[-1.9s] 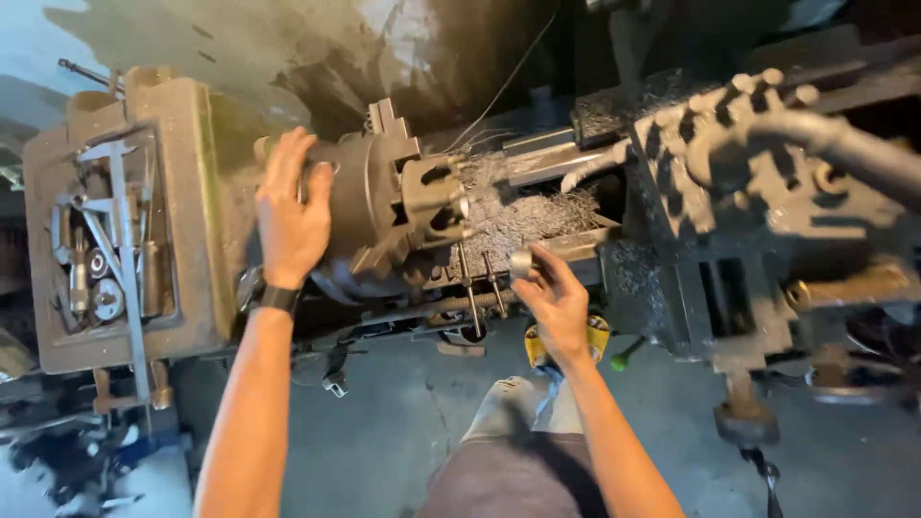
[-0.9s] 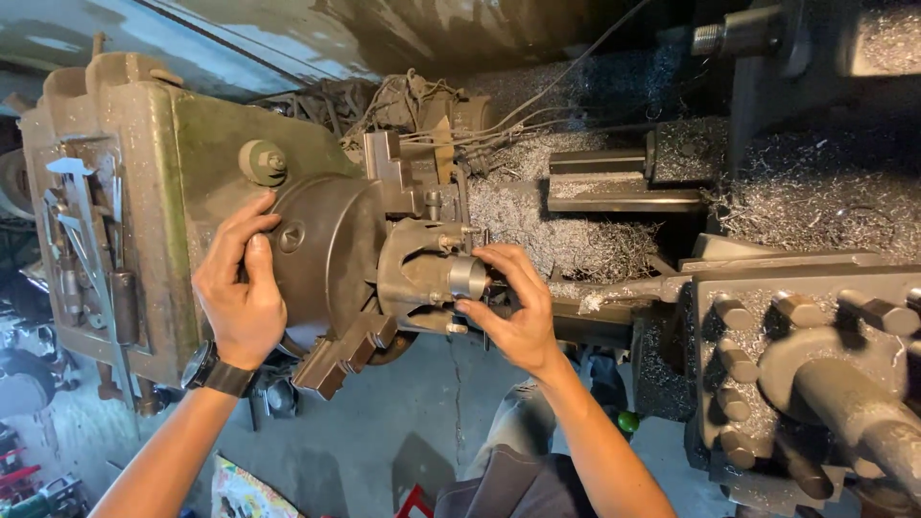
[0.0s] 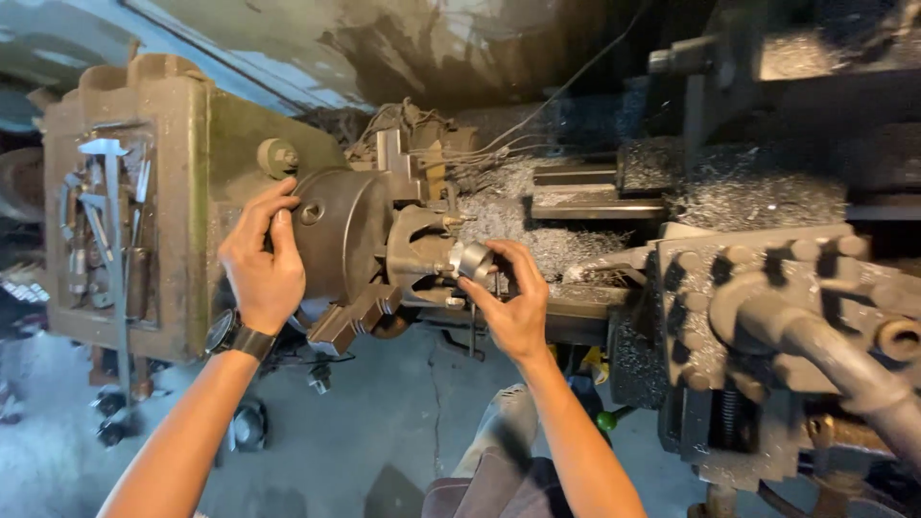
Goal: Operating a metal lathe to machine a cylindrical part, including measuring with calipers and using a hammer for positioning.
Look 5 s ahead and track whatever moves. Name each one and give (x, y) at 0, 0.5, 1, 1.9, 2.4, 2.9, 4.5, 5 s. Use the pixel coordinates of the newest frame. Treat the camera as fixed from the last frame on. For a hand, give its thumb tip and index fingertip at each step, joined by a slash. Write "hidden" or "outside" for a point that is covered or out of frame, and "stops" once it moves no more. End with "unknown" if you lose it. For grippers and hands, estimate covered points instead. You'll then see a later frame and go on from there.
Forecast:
shiny metal ring: (475, 262) (753, 392) hidden hidden hidden (723, 264) stops
dark carriage handwheel: (854, 516) (854, 516) (854, 516) (854, 516) (854, 516) (776, 441) hidden hidden
left hand: (280, 209)/(292, 200) (297, 369)/(302, 309) (487, 491)/(491, 457) (350, 348)/(368, 349) (385, 364)/(428, 365) (724, 508)/(738, 502) unknown
right hand: (464, 281)/(488, 245) (739, 415)/(792, 407) (868, 450)/outside (394, 373)/(376, 338) outside/(711, 517) (846, 503)/(811, 512) unknown

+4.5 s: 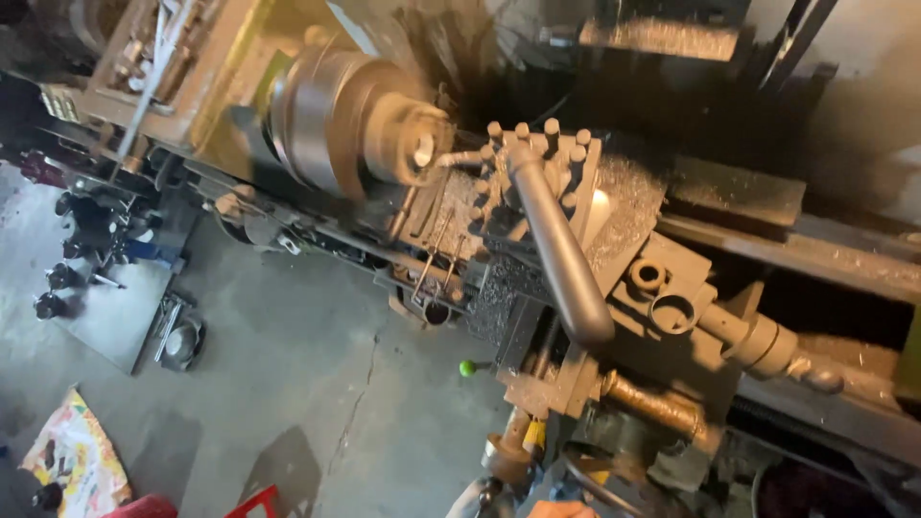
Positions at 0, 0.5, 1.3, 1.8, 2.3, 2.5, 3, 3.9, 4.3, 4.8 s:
dark carriage handwheel: hidden hidden (609, 484) (603, 454) (593, 446) (594, 446) (601, 447) (596, 444) (601, 452) (591, 449)

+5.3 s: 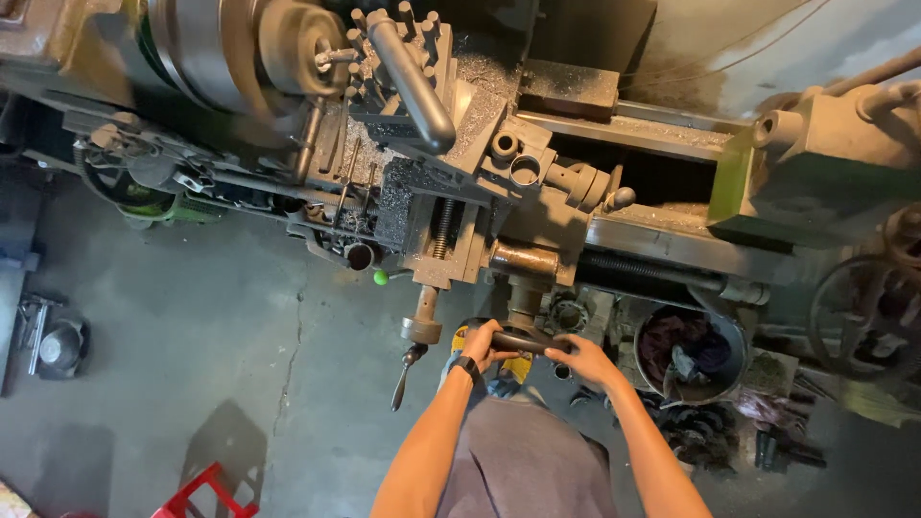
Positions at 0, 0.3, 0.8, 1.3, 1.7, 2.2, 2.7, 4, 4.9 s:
left hand: (499, 323)/(501, 329) (493, 320)/(495, 323) (518, 330)/(517, 338) (499, 331)/(501, 333) (491, 324)/(496, 328) (511, 338)/(510, 343) (504, 333)/(506, 335) (471, 352)/(470, 347) (424, 341)/(431, 340)
right hand: (544, 352)/(555, 335) (539, 352)/(553, 353) (518, 348)/(544, 347) (549, 361)/(552, 355) (534, 357)/(548, 352) (518, 354)/(539, 353) (540, 362)/(556, 357) (491, 346)/(526, 362) (484, 337)/(520, 352)

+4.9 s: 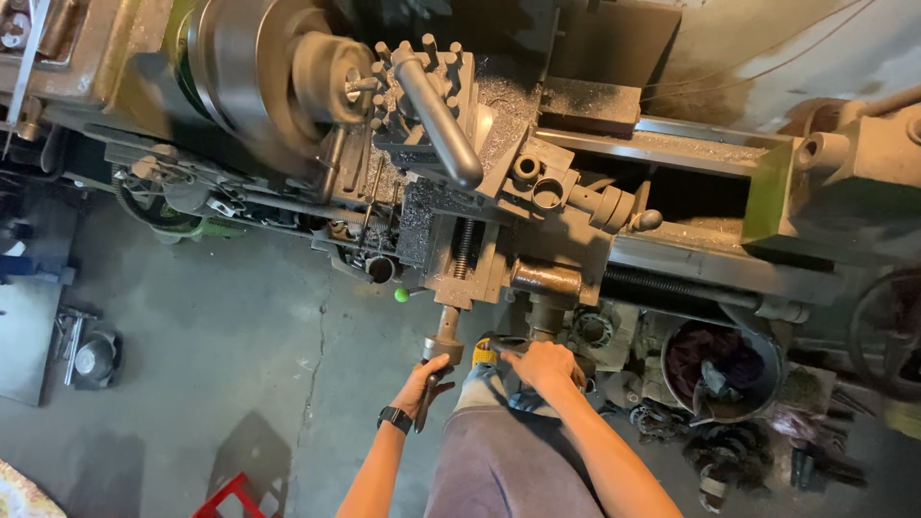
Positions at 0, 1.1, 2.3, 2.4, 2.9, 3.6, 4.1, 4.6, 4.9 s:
left hand: (442, 358)/(449, 354) (534, 364)/(525, 341) (548, 360)/(541, 337) (539, 356)/(532, 337) (554, 355)/(534, 341) (561, 363)/(551, 335) (542, 358)/(521, 345) (559, 356)/(531, 340) (561, 360)/(535, 343)
right hand: (502, 352)/(538, 365) (574, 345)/(572, 341) (566, 341)/(569, 339) (568, 342)/(570, 338) (581, 335)/(578, 340) (573, 339)/(573, 330) (576, 340)/(577, 336) (577, 335)/(574, 337) (564, 339)/(573, 340)

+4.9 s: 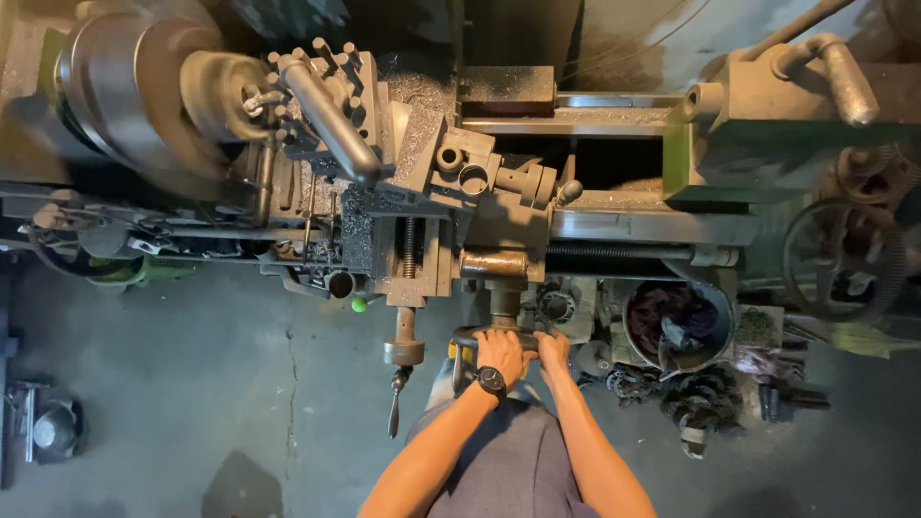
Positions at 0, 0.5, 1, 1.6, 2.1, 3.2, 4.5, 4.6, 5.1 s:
dark carriage handwheel: (502, 340) (506, 344) (511, 343) (500, 340) (513, 350) (503, 351) (497, 357) stops
cross-slide crank handle with dial: (401, 374) (401, 374) (401, 374) (401, 374) (401, 374) (401, 374) (390, 396) (390, 396) (396, 391)
left hand: (532, 354)/(504, 340) (493, 361)/(479, 331) (511, 358)/(483, 339) (530, 356)/(495, 335) (510, 363)/(504, 345) (540, 368)/(513, 356) (401, 371)/(407, 380) (400, 370)/(404, 381) (495, 355)/(450, 350)
right hand: (536, 330)/(546, 330) (542, 337)/(542, 341) (555, 330)/(552, 333) (533, 330)/(546, 330) (545, 340)/(549, 343) (543, 341)/(542, 345) (529, 370)/(535, 367) (527, 369)/(534, 367) (514, 365)/(527, 363)

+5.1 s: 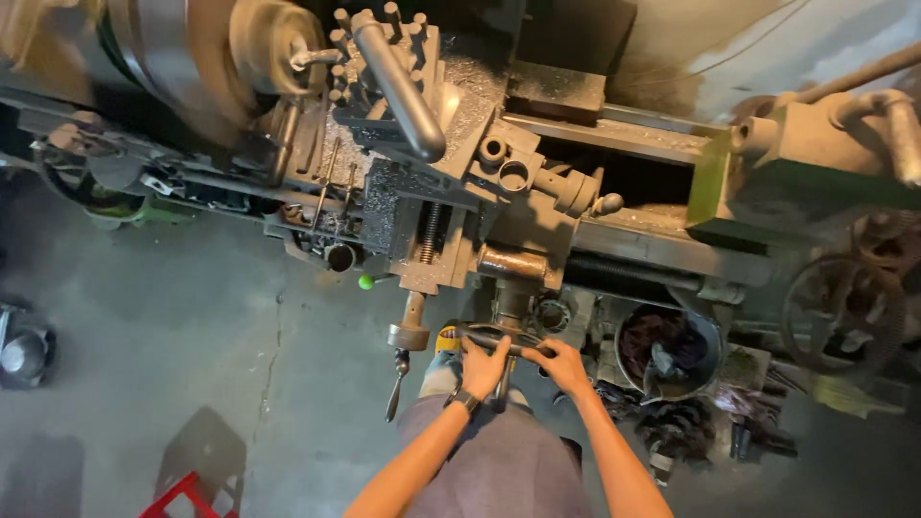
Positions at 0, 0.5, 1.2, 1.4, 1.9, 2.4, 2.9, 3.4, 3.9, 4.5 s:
left hand: (508, 339)/(462, 329) (505, 329)/(460, 327) (499, 322)/(474, 327) (498, 323)/(476, 328) (491, 324)/(483, 335) (489, 322)/(482, 330) (508, 355)/(490, 333) (519, 355)/(494, 334) (528, 358)/(496, 336) (542, 360)/(508, 330)
right hand: (525, 353)/(537, 353) (520, 349)/(537, 351) (510, 346)/(535, 351) (506, 345)/(533, 348) (497, 344)/(530, 353) (496, 340)/(525, 347) (553, 337)/(548, 330) (552, 335)/(552, 339) (556, 333)/(553, 338) (548, 366)/(547, 368)

